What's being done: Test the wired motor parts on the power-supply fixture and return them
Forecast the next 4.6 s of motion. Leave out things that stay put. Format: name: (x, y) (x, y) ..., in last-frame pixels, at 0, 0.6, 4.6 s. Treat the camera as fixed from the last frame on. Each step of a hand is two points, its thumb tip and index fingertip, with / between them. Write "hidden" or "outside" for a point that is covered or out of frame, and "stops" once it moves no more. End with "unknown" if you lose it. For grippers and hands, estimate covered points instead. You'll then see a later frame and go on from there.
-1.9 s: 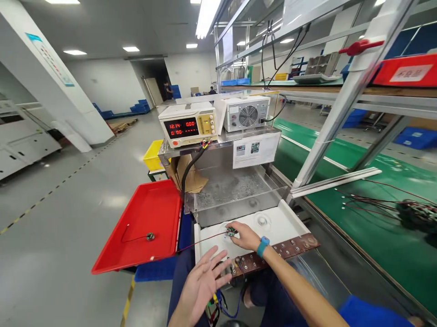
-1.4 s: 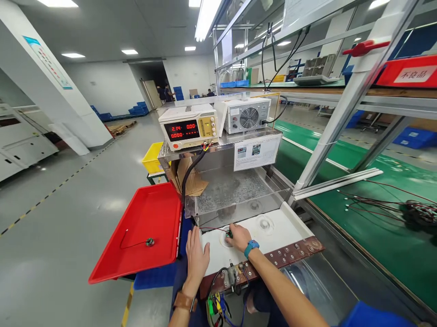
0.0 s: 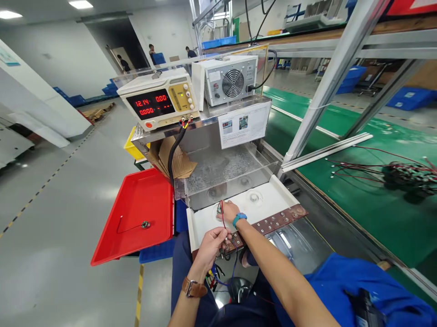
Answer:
left hand: (228, 229)/(231, 232) (229, 225)/(230, 229) (228, 221)/(226, 218)
right hand: (218, 215)/(221, 208) (219, 216)/(221, 208) (324, 185)/(322, 181)

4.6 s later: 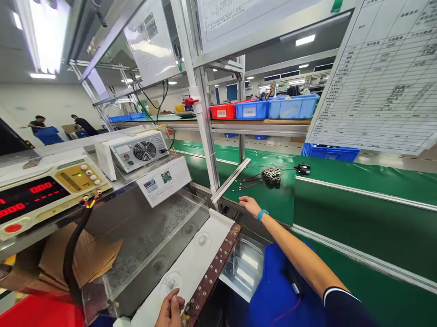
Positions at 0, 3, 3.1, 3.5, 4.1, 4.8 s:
black pump with red wire: (296, 289) (296, 289) (296, 289) (298, 279) (308, 269) (304, 283)
left hand: (178, 294)/(179, 291) (180, 296)/(181, 311) (182, 295)/(183, 309) (184, 294)/(186, 302) stops

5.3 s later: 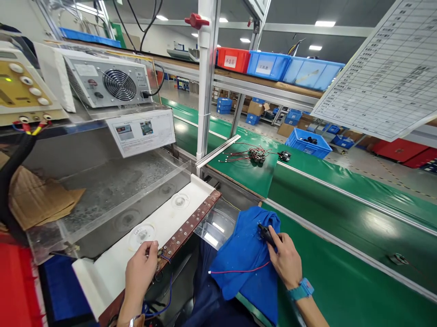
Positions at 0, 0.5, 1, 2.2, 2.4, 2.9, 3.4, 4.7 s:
black pump with red wire: (267, 235) (268, 232) (276, 223) (280, 222) (281, 221) (286, 225) (268, 229) (265, 230)
left hand: (156, 243)/(157, 248) (156, 242)/(157, 249) (156, 242)/(157, 248) (201, 230)/(200, 233) (223, 234)/(223, 235) (242, 255)/(244, 253) (195, 249)/(198, 246) (174, 247)/(173, 247)
right hand: (269, 241)/(268, 225) (267, 236)/(270, 224) (268, 217)/(272, 222) (272, 217)/(273, 219) (272, 216)/(273, 218) (277, 219)/(278, 219) (273, 238)/(271, 224) (266, 239)/(266, 225)

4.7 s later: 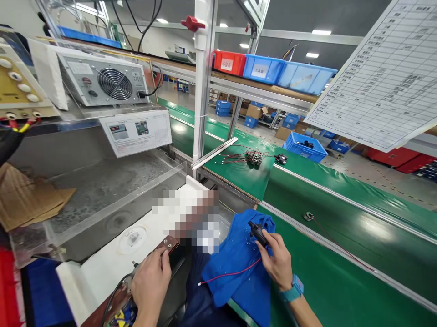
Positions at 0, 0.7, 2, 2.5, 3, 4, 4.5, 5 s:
black pump with red wire: (259, 233) (276, 223) (268, 226) (263, 226) stops
small round motor part with red-black wire: (309, 216) (309, 216) (309, 216) (279, 194) (270, 171) (43, 270) (53, 250) (115, 236)
right hand: (259, 242)/(260, 229) (274, 226)/(278, 219) (268, 228)/(268, 218) (275, 199)/(276, 191) (262, 184)/(263, 177) (121, 233)/(134, 234) (128, 249)/(127, 239) (130, 246)/(129, 238)

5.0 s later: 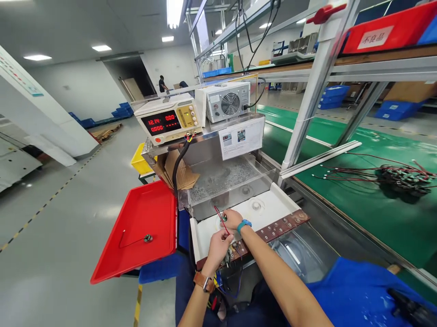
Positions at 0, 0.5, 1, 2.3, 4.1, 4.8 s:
small round motor part with red-black wire: hidden hidden hidden hidden outside (218, 216)
left hand: (234, 232)/(234, 235) (234, 234)/(235, 236) (233, 234)/(235, 235) (234, 234)/(233, 236) (291, 230)/(283, 218) (224, 263)/(234, 273)
right hand: (223, 223)/(223, 216) (222, 223)/(223, 216) (222, 223)/(223, 217) (222, 223)/(222, 219) outside (215, 213)/(223, 215)

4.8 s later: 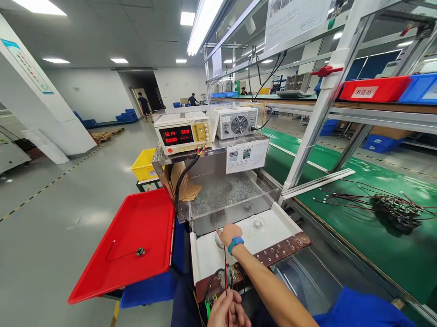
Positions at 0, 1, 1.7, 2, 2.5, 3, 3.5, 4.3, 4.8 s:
left hand: (231, 285)/(239, 298) (235, 243)/(232, 249) (234, 246)/(234, 255) (241, 247)/(236, 257) (240, 251)/(234, 260) (239, 253)/(233, 260) (240, 251)/(231, 259) (248, 243)/(243, 241) unknown
right hand: (218, 229)/(225, 232) (224, 240)/(226, 233) (223, 241)/(226, 233) (223, 240)/(226, 233) (223, 240)/(226, 232) (224, 241)/(226, 233) (224, 241)/(225, 233) (338, 201)/(340, 206) outside

